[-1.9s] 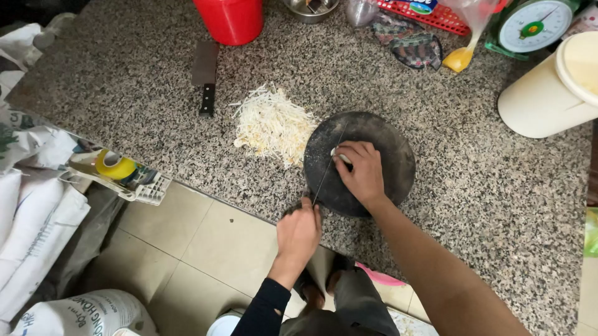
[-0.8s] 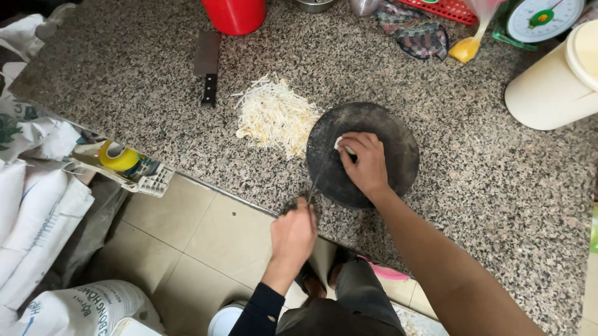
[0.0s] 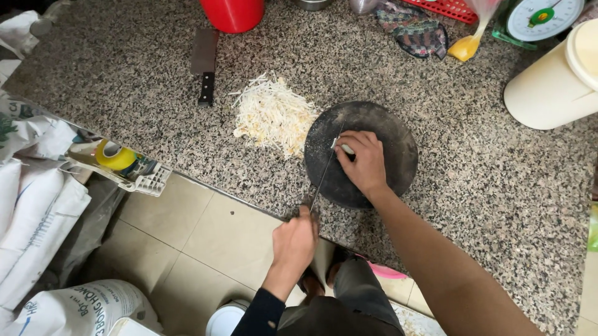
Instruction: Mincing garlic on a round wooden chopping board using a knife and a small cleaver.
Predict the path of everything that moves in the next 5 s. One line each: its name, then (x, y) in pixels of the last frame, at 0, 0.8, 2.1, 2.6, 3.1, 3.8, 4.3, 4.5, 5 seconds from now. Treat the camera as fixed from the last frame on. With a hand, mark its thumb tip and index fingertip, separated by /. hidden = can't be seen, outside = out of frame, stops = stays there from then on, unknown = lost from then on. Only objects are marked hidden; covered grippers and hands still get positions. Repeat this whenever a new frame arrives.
left hand: (312, 219)/(304, 217) (316, 207)/(309, 209) (317, 208)/(309, 209) (317, 210)/(308, 209) (311, 221)/(302, 213) (315, 208)/(307, 210) (312, 218)/(305, 214) (315, 211)/(308, 208) (313, 205)/(305, 206)

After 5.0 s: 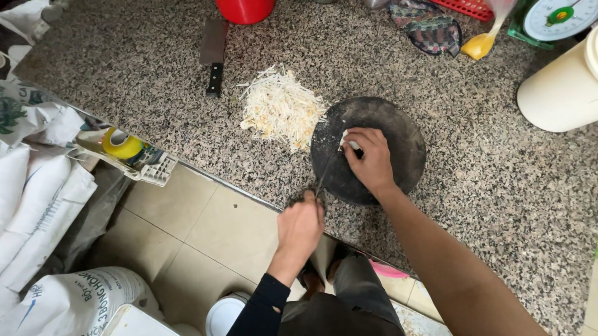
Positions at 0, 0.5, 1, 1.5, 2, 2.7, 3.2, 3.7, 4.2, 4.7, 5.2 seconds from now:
thin-bladed kitchen knife: (324, 172) (331, 170) (329, 175) (323, 180) (330, 172) (331, 177) (328, 180) (321, 172) (330, 172) (335, 164) (332, 169)
left hand: (319, 201)/(311, 202) (322, 204)/(315, 206) (319, 212)/(311, 209) (314, 213)/(307, 213) (322, 206)/(313, 203) (322, 214)/(315, 213) (319, 218)/(312, 214) (316, 201)/(309, 203) (322, 205)/(315, 206) (325, 198)/(319, 199) (323, 207)/(316, 203)

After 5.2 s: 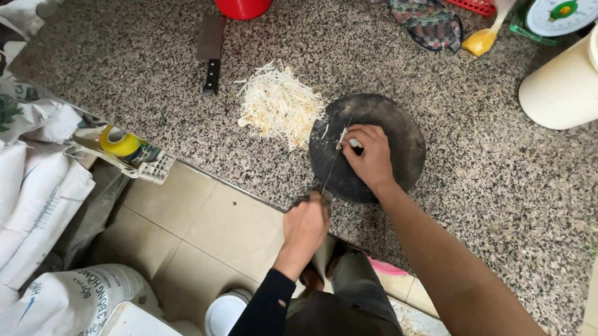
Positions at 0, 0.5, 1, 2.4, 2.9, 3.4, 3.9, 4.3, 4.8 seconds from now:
thin-bladed kitchen knife: (332, 168) (328, 176) (325, 181) (329, 172) (329, 173) (329, 176) (315, 176) (330, 172) (330, 173)
left hand: (322, 206)/(316, 202) (318, 217)/(311, 211) (312, 221)/(306, 213) (322, 205)/(315, 208) (320, 212)/(312, 207) (319, 215)/(312, 213) (311, 207)/(304, 207) (322, 209)/(315, 209) (322, 207)/(315, 210)

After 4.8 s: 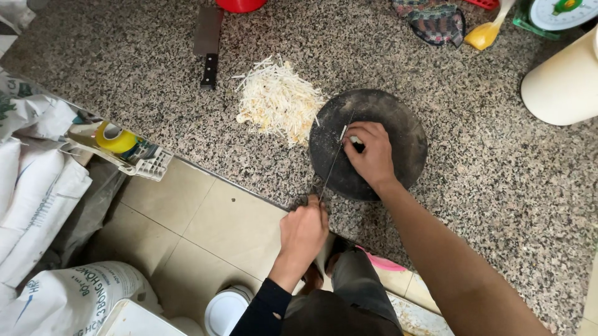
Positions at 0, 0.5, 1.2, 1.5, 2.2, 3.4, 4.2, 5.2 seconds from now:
left hand: (322, 204)/(315, 208) (324, 201)/(316, 197) (317, 213)/(310, 211) (315, 219)/(307, 213) (321, 204)/(313, 205) (318, 218)/(311, 213) (319, 201)/(312, 202) (320, 216)/(312, 211)

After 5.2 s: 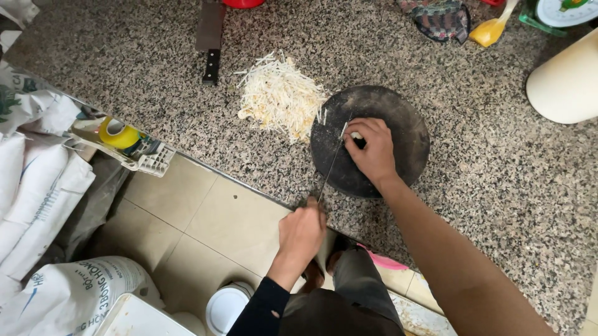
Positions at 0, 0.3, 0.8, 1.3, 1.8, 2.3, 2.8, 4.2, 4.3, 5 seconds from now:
thin-bladed kitchen knife: (328, 173) (332, 164) (314, 168) (329, 168) (334, 157) (332, 165) (309, 166) (330, 168) (333, 161) (328, 166)
left hand: (320, 212)/(312, 207) (324, 205)/(314, 200) (308, 197)/(302, 195) (321, 201)/(314, 204) (325, 193)/(318, 192) (320, 206)/(314, 202) (306, 193)/(299, 193) (320, 204)/(313, 204) (323, 198)/(317, 196) (320, 198)/(314, 197)

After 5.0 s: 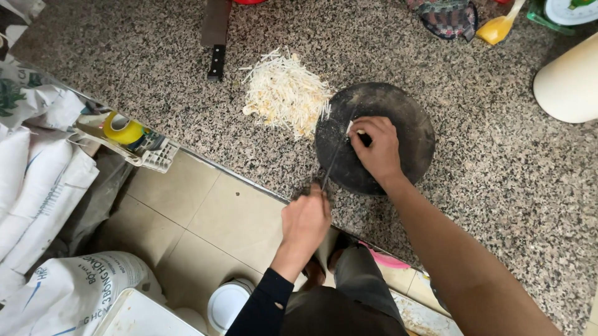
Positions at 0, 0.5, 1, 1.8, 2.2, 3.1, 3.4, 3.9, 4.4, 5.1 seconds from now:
left hand: (323, 195)/(317, 194) (328, 194)/(322, 193) (327, 200)/(320, 199) (326, 200)/(320, 203) (325, 203)/(318, 198) (318, 212)/(318, 210) (320, 195)/(314, 195) (329, 198)/(321, 198) (329, 198)/(322, 197) (323, 197)/(317, 199)

